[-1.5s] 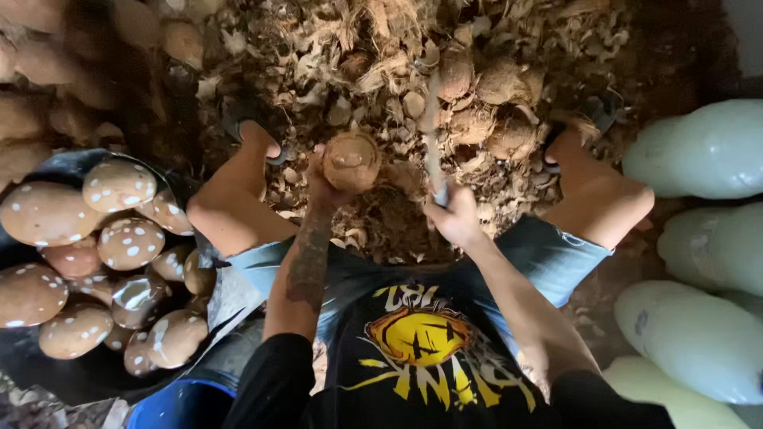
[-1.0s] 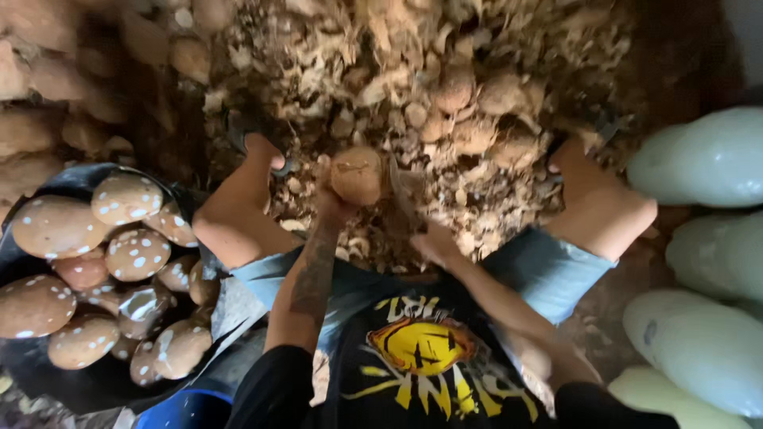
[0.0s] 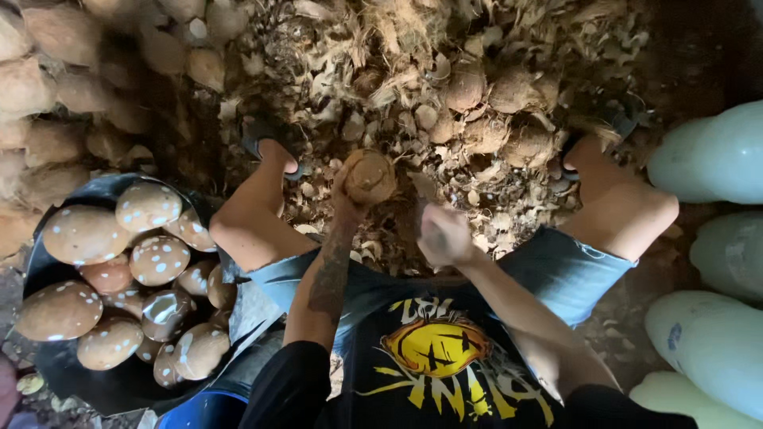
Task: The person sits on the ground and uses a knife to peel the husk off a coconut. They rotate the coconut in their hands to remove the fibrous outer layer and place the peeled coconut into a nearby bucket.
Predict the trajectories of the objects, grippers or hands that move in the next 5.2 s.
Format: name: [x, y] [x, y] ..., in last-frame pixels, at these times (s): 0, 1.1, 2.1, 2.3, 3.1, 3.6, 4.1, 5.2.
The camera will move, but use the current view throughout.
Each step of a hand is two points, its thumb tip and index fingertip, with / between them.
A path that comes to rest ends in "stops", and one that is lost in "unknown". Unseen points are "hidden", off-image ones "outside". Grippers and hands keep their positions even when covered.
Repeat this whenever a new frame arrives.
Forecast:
large curved knife: [426, 205] [485, 282] [448, 206] [552, 262] [413, 204] [416, 205] [492, 285] [520, 266]
right hand: [417, 237]/[422, 228] [428, 239]/[426, 224] [425, 241]/[429, 241] [442, 252]/[443, 251] [406, 250]/[423, 240] [412, 238]/[412, 224] [432, 226]/[426, 214] [429, 234]/[433, 237]

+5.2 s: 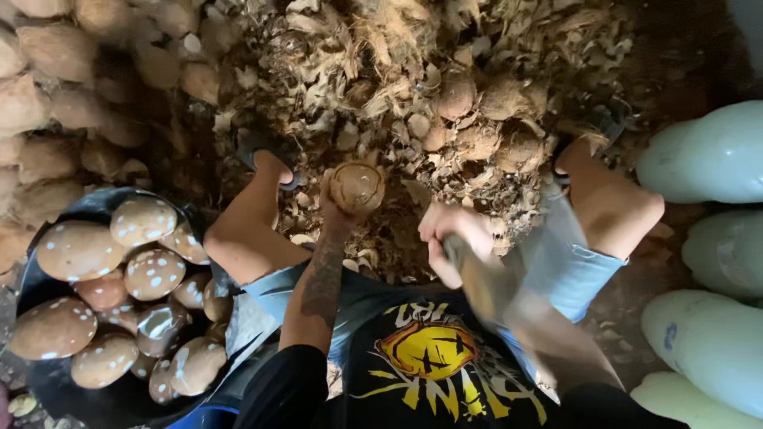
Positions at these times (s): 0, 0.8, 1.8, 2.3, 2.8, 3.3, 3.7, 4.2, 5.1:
large curved knife: [513, 268] [412, 214] [412, 267] [411, 210] [454, 280] [498, 283] [427, 168] [414, 192] [410, 214]
left hand: [325, 170]/[356, 166] [328, 172]/[359, 174] [324, 174]/[345, 168] [322, 167]/[351, 162] [333, 170]/[357, 166] [318, 168]/[352, 156] [321, 174]/[345, 180] [327, 176]/[359, 163] [327, 180]/[355, 172]
right hand: [422, 239]/[425, 242] [416, 250]/[423, 247] [406, 288]/[410, 289] [408, 256]/[413, 239] [411, 249]/[406, 238] [413, 242]/[416, 234] [423, 243]/[431, 253] [421, 260]/[417, 254] [406, 255]/[408, 257]

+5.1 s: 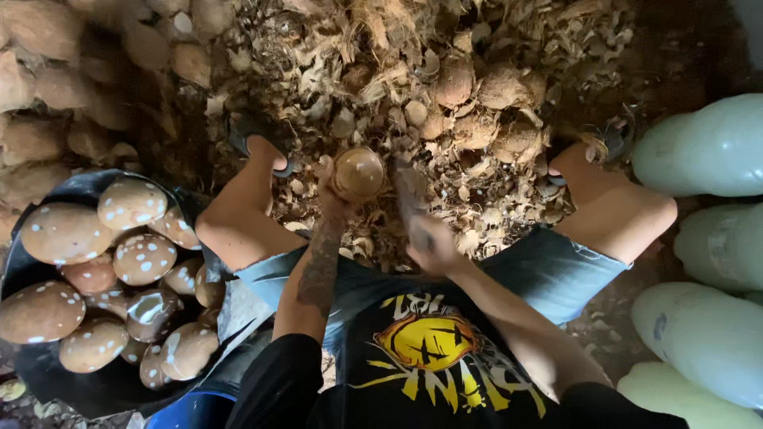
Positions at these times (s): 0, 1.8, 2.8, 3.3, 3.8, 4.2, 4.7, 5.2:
large curved knife: [409, 203] [414, 202] [473, 281] [485, 273] [434, 200] [429, 189] [417, 199] [388, 193]
right hand: [404, 243]/[406, 246] [408, 246]/[418, 230] [412, 242]/[413, 241] [415, 244]/[423, 245] [420, 232]/[425, 235] [420, 232]/[426, 240] [405, 238]/[414, 237] [399, 243]/[403, 231]

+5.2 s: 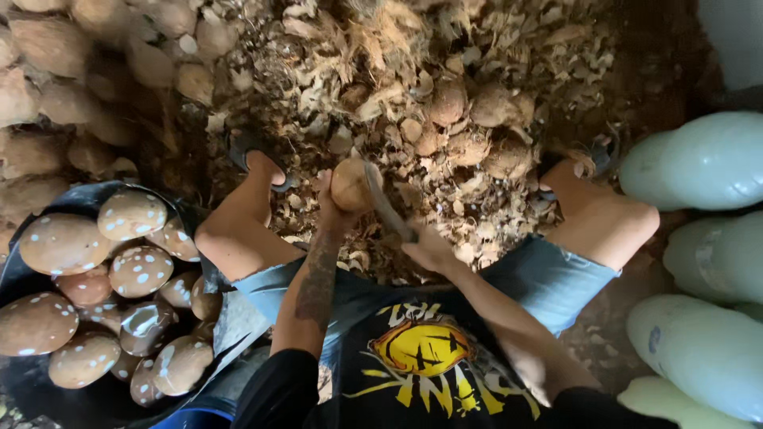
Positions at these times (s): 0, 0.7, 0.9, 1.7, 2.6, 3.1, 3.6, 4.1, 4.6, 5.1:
large curved knife: [384, 203] [422, 211] [419, 172] [444, 274] [418, 176] [409, 200] [417, 217] [384, 204] [483, 276] [512, 247]
right hand: [396, 251]/[399, 240] [409, 243]/[410, 249] [417, 238]/[419, 241] [402, 245]/[405, 232] [419, 240]/[422, 248] [417, 252]/[419, 253] [414, 249]/[420, 252] [404, 253]/[406, 248] [415, 243]/[417, 241] [413, 239]/[413, 236]

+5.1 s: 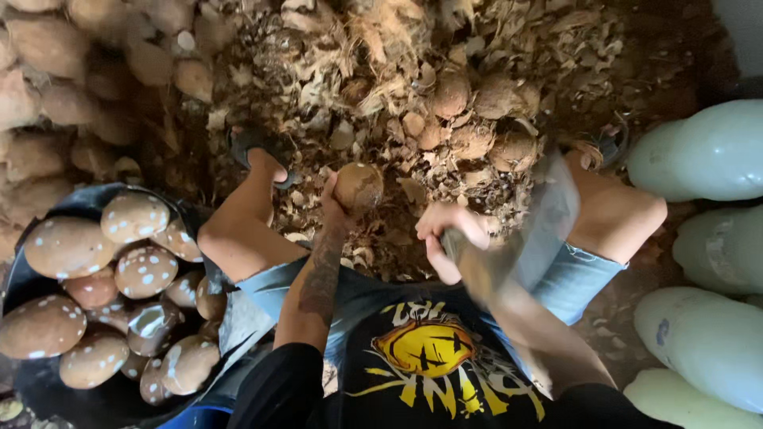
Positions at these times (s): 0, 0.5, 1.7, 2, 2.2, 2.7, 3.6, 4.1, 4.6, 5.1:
brown coconut: [358, 188] [353, 185] [352, 182] [356, 182] [361, 190] [355, 174] [349, 183] [358, 191] [343, 180] [355, 187]
large curved knife: [519, 244] [452, 201] [512, 226] [419, 211] [443, 208] [405, 169] [469, 227] [422, 200] [413, 179] [422, 204]
left hand: [331, 167]/[354, 168] [324, 167]/[347, 164] [323, 165]/[346, 158] [321, 167]/[347, 161] [331, 167]/[357, 167] [328, 165]/[354, 169] [319, 169]/[348, 164] [326, 172]/[354, 170] [316, 171]/[340, 165] [320, 164]/[348, 159]
right hand: [418, 236]/[417, 234] [423, 228]/[430, 237] [415, 232]/[421, 222] [406, 250]/[412, 242] [424, 234]/[427, 232] [418, 240]/[421, 223] [402, 257]/[411, 260] [416, 242]/[418, 247] [418, 242]/[414, 246] [416, 242]/[419, 251]

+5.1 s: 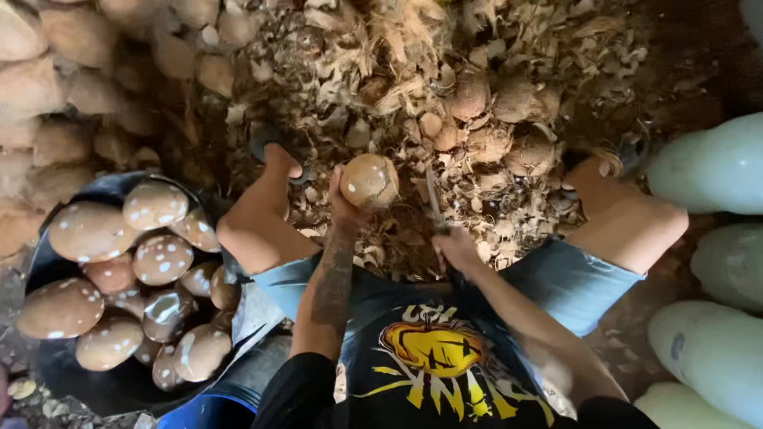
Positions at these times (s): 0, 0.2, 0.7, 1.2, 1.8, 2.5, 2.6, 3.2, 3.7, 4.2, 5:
large curved knife: [435, 203] [465, 204] [445, 171] [442, 179] [440, 167] [517, 236] [433, 211] [402, 200] [434, 213] [533, 293] [433, 216]
left hand: [336, 158]/[363, 154] [340, 161]/[366, 160] [348, 164]/[372, 162] [335, 163]/[360, 162] [339, 162]/[365, 159] [348, 161]/[372, 163] [354, 163]/[375, 166] [352, 162]/[371, 165] [342, 161]/[364, 161] [347, 166]/[368, 164] [346, 162]/[370, 158]
right hand: [427, 240]/[429, 250] [437, 225]/[444, 237] [439, 227]/[443, 235] [438, 230]/[441, 244] [434, 239]/[443, 252] [436, 246]/[439, 246] [425, 258]/[429, 242] [419, 249]/[425, 227] [424, 241]/[423, 227] [437, 241]/[440, 243] [425, 253]/[429, 243]

